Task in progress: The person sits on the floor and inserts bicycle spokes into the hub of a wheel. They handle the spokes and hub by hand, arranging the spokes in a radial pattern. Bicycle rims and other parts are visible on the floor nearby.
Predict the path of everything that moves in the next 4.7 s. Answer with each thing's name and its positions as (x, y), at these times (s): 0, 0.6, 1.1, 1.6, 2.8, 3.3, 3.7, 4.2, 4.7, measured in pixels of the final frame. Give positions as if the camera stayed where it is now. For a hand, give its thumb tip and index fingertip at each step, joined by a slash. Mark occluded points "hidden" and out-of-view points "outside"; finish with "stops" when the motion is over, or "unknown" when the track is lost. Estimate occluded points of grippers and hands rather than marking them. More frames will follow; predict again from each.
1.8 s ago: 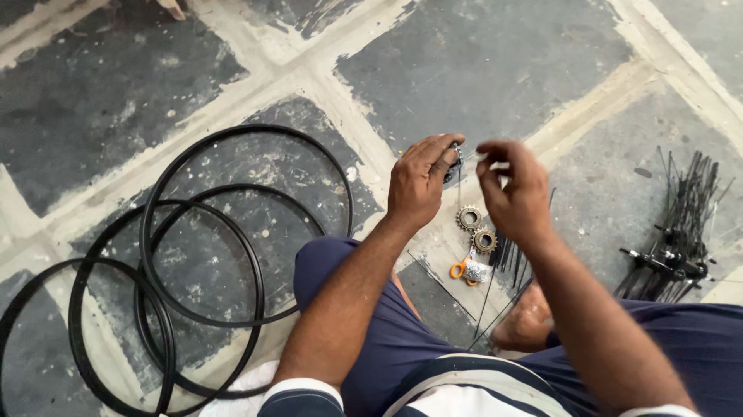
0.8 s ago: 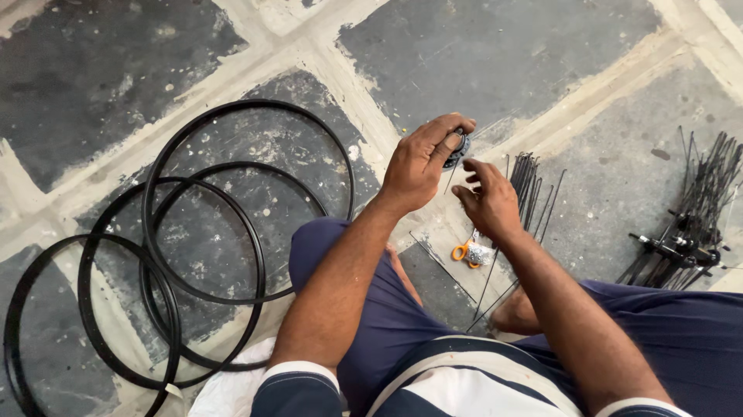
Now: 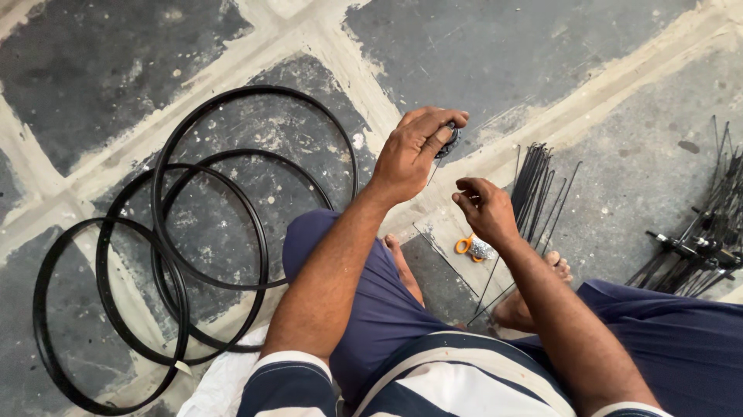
black bicycle wheel hub: (446, 140) (447, 139) (452, 131) (451, 131) (457, 142) (455, 143) (456, 146) stops
bunch of black spokes: hidden hidden (550, 201) (549, 204) (589, 127) (577, 143) (535, 143) (551, 131) (554, 142)
right hand: (455, 196)/(460, 186) (495, 189)/(502, 181) (527, 201)/(554, 204) (540, 210)/(550, 206) (539, 142)/(536, 136) (557, 136)/(534, 139) (522, 136)/(513, 141) (526, 123)/(510, 136) (532, 125)/(519, 135)

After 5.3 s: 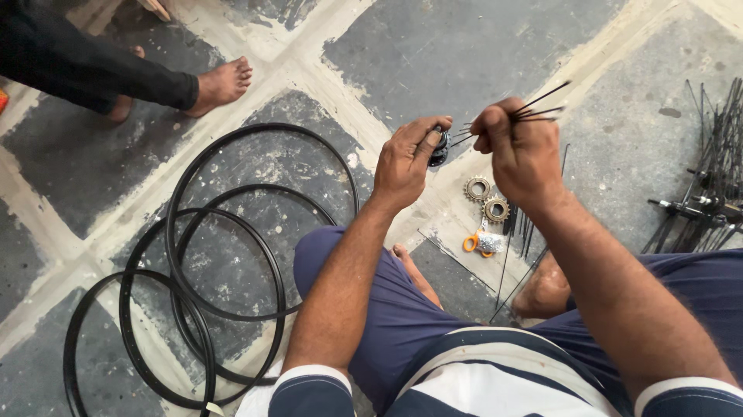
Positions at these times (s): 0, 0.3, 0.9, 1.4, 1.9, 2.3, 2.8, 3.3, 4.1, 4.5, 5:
bunch of black spokes: (513, 116) (533, 113) (541, 111) (548, 113) (551, 109) (539, 106) (519, 105) (531, 116) (499, 121) hidden hidden
right hand: (488, 107)/(480, 125) (510, 99)/(497, 110) (512, 99)/(501, 107) (518, 102)/(506, 110) (527, 93)/(514, 105) (508, 93)/(500, 98) (491, 100)/(482, 103) (502, 102)/(496, 96) (473, 127)/(477, 100) (523, 156)/(536, 154) (510, 191)/(530, 187)

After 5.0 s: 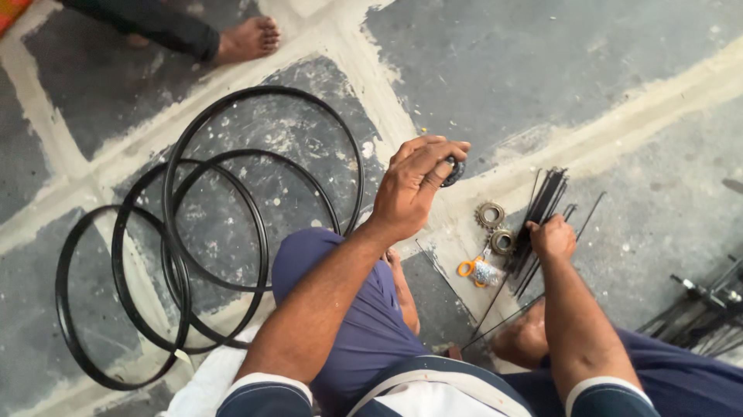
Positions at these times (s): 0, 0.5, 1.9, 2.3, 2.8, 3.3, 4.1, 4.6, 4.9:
black bicycle wheel hub: (450, 170) (446, 165) (450, 183) stops
bunch of black spokes: (548, 229) (568, 218) (515, 178) (495, 181) (562, 181) (570, 179) (538, 180) (503, 180) (486, 178)
right hand: (527, 219)/(550, 220) (551, 217)/(562, 214) (503, 180)/(502, 179) (491, 186)/(494, 178) (523, 177)/(516, 176) (530, 176)/(520, 179) (502, 175)/(495, 178) (474, 187)/(481, 178) (483, 184)/(488, 167)

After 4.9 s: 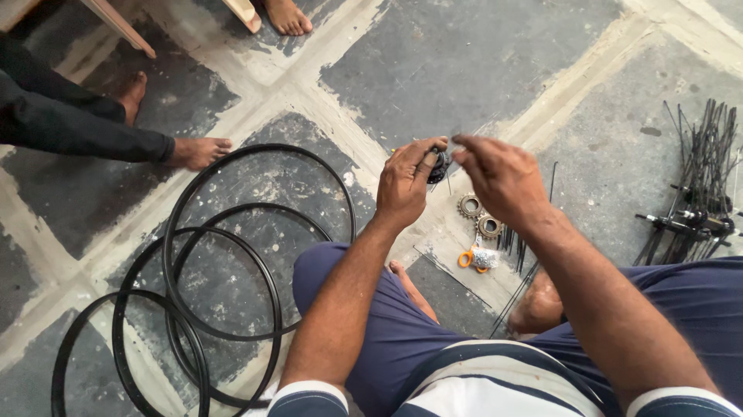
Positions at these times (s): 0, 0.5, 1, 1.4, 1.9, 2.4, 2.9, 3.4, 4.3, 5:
black bicycle wheel hub: (437, 166) (437, 166) (438, 167) (434, 167) (433, 164) (429, 166) (418, 156) (410, 156) (415, 168) (427, 168)
bunch of black spokes: (460, 147) (551, 105) (494, 117) (523, 101) (514, 109) hidden hidden hidden hidden hidden
bunch of black spokes: hidden hidden hidden hidden hidden hidden hidden (520, 209) (465, 222) (538, 120)
left hand: (433, 152)/(443, 143) (435, 153)/(442, 145) (434, 154)/(443, 145) (432, 154)/(440, 145) (431, 152)/(440, 143) (427, 156)/(435, 146) (414, 149)/(421, 140) (407, 149)/(412, 140) (409, 156)/(417, 146) (425, 160)/(430, 147)
right hand: (460, 150)/(459, 140) (519, 108)/(508, 106) (465, 128)/(466, 122) (493, 103)/(488, 108) (483, 111)/(479, 114) (484, 145)/(493, 136) (497, 201)/(522, 201) (510, 210)/(516, 202) (460, 222)/(456, 219) (511, 126)/(497, 131)

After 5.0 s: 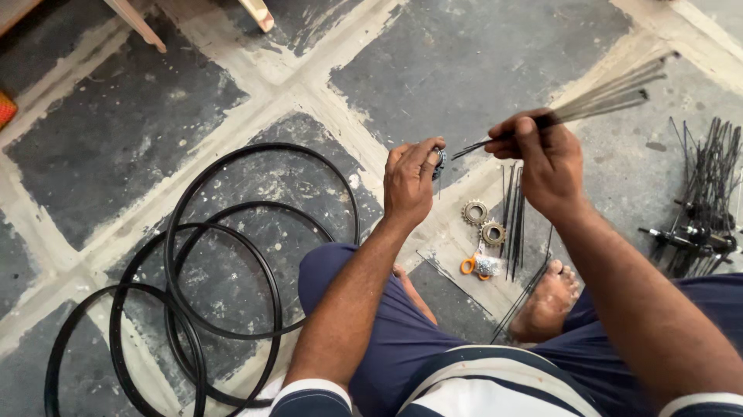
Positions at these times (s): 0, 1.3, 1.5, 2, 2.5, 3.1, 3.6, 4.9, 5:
bunch of black spokes: (553, 117) (521, 118) (514, 127) (510, 140) (519, 130) (448, 148) (530, 123) stops
right hand: (525, 122)/(511, 127) (494, 120)/(485, 131) (487, 130)/(479, 137) (480, 138)/(474, 145) (487, 132)/(481, 132) (460, 153)/(461, 146) (500, 119)/(486, 136) (472, 134)/(473, 132) (492, 122)/(485, 125)

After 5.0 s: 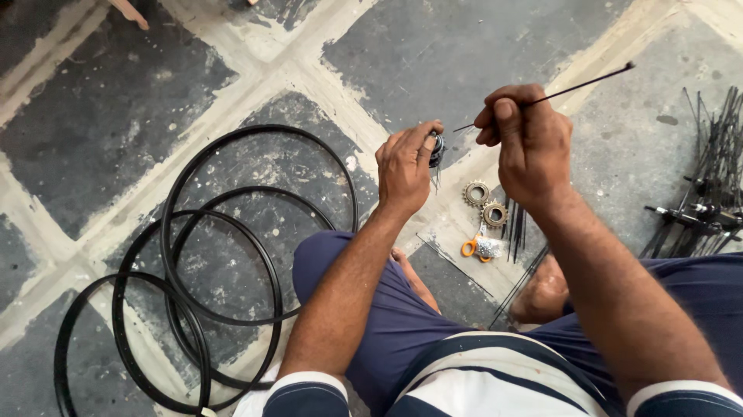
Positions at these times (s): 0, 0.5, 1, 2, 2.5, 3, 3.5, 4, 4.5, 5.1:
black bicycle wheel hub: (435, 149) (437, 155) (451, 156) (476, 172) (486, 171) (496, 173) (497, 134) (465, 123) (445, 159) (397, 181)
bunch of black spokes: hidden hidden hidden hidden hidden hidden hidden (499, 212) (494, 220) (529, 182)
left hand: (431, 137)/(438, 126) (434, 136)/(440, 122) (449, 144)/(454, 132) (448, 142)/(494, 121) (469, 155)/(489, 137) (472, 132)/(488, 108) (449, 130)/(525, 158) (443, 155)/(407, 156) (417, 142)/(407, 150) (364, 162)/(349, 170)
right hand: (496, 100)/(490, 104) (448, 130)/(454, 120) (443, 191)/(455, 131) (514, 105)/(496, 91) (515, 116)/(501, 97) (523, 114)/(505, 93) (535, 73)/(527, 59) (487, 181)/(502, 180) (493, 204)/(494, 209) (521, 180)/(521, 176)

